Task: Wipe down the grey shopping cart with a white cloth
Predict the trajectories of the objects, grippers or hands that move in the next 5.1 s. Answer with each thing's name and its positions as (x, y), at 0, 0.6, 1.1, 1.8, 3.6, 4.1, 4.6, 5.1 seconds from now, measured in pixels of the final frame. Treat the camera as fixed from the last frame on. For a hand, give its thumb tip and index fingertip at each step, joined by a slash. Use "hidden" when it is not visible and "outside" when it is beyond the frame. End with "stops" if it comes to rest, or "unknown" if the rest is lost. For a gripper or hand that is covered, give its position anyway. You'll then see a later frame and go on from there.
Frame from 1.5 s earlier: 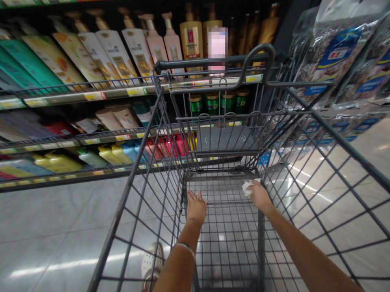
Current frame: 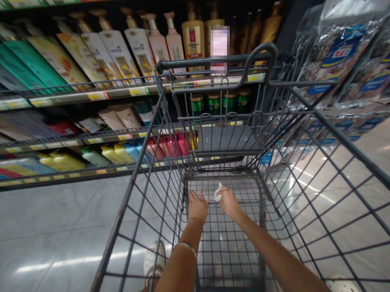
white cloth: (218, 192) (220, 192) (241, 187) (190, 196) hidden (235, 197) (191, 205) (229, 198)
left hand: (206, 200)/(200, 190) (214, 211)/(207, 198) (250, 241)/(234, 218) (244, 240)/(236, 217) (212, 218)/(206, 209) (212, 233)/(199, 211) (212, 231)/(199, 215) (211, 233)/(199, 211)
right hand: (213, 197)/(215, 193) (217, 201)/(218, 197) (234, 190)/(237, 185) (185, 199)/(186, 194) unknown

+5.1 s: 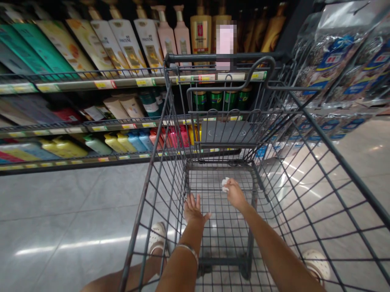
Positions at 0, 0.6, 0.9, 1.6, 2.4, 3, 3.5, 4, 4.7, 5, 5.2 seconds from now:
white cloth: (225, 184) (245, 193) (214, 212) (217, 181) (223, 213) (246, 189) (254, 203) (257, 203) (261, 202) (260, 203) (257, 207)
right hand: (221, 190)/(222, 185) (238, 194)/(241, 190) (223, 216)/(211, 205) (213, 185)/(214, 180) (226, 233)/(217, 232) (253, 196)/(243, 189) (238, 209)/(237, 206) unknown

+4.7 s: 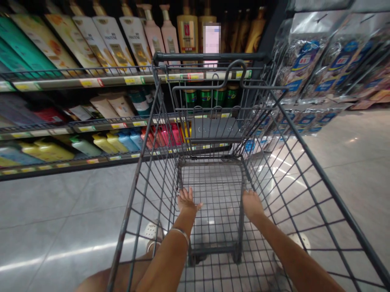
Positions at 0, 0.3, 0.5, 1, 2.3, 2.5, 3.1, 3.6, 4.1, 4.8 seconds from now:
white cloth: (249, 191) (248, 192) (245, 196) (221, 202) (211, 221) (217, 220) (235, 219) (230, 216) (211, 225) (228, 214)
left hand: (199, 203)/(192, 193) (199, 203)/(191, 191) (201, 204)/(194, 190) (212, 228)/(207, 204) (211, 242)/(205, 218) (211, 247)/(206, 220) (213, 266)/(207, 230) (213, 260)/(207, 226) (213, 254)/(206, 225) (213, 254)/(202, 220)
right hand: (240, 200)/(243, 196) (234, 200)/(238, 196) (228, 203)/(231, 197) (213, 219)/(212, 210) (205, 225)/(207, 216) (211, 227)/(213, 217) (236, 225)/(239, 217) (229, 223)/(232, 214) (207, 230)/(209, 221) (227, 220)/(230, 212)

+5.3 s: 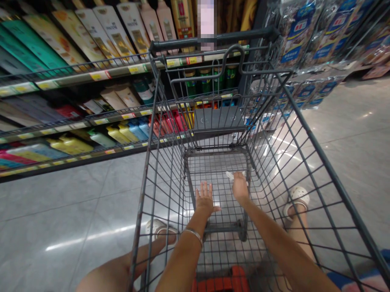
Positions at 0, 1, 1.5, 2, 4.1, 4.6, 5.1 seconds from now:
white cloth: (230, 176) (240, 185) (196, 215) (213, 202) (192, 210) (224, 200) (242, 181)
left hand: (221, 206)/(210, 184) (209, 199)/(205, 190) (201, 198)/(198, 191) (202, 199)/(199, 191) unknown
right hand: (228, 179)/(230, 174) (237, 186)/(239, 180) (193, 220)/(192, 213) (209, 207)/(209, 201) (188, 214)/(187, 208) (219, 198)/(219, 194) (241, 182)/(243, 179)

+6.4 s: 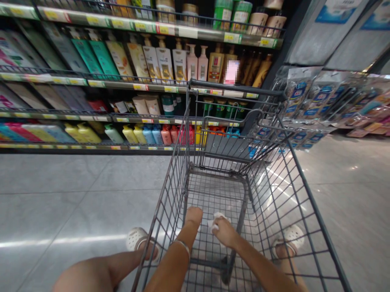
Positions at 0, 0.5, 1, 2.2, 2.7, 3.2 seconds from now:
white cloth: (216, 222) (215, 223) (207, 225) (213, 225) (195, 262) (232, 215)
right hand: (210, 229)/(212, 226) (220, 229)/(216, 215) (216, 228)/(208, 230) (204, 239)/(206, 231) (198, 270)/(193, 269) (231, 215)/(233, 210)

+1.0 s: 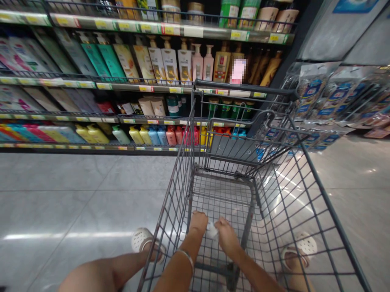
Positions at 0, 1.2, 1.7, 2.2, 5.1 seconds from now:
white cloth: (212, 230) (218, 229) (200, 269) (238, 220) (242, 237)
left hand: (209, 226)/(206, 218) (210, 222)/(207, 214) (209, 222)/(206, 214) (207, 222)/(204, 213) outside
right hand: (222, 234)/(213, 235) (209, 244)/(211, 236) (203, 277)/(197, 276) (237, 220)/(239, 215) (239, 235)/(241, 227)

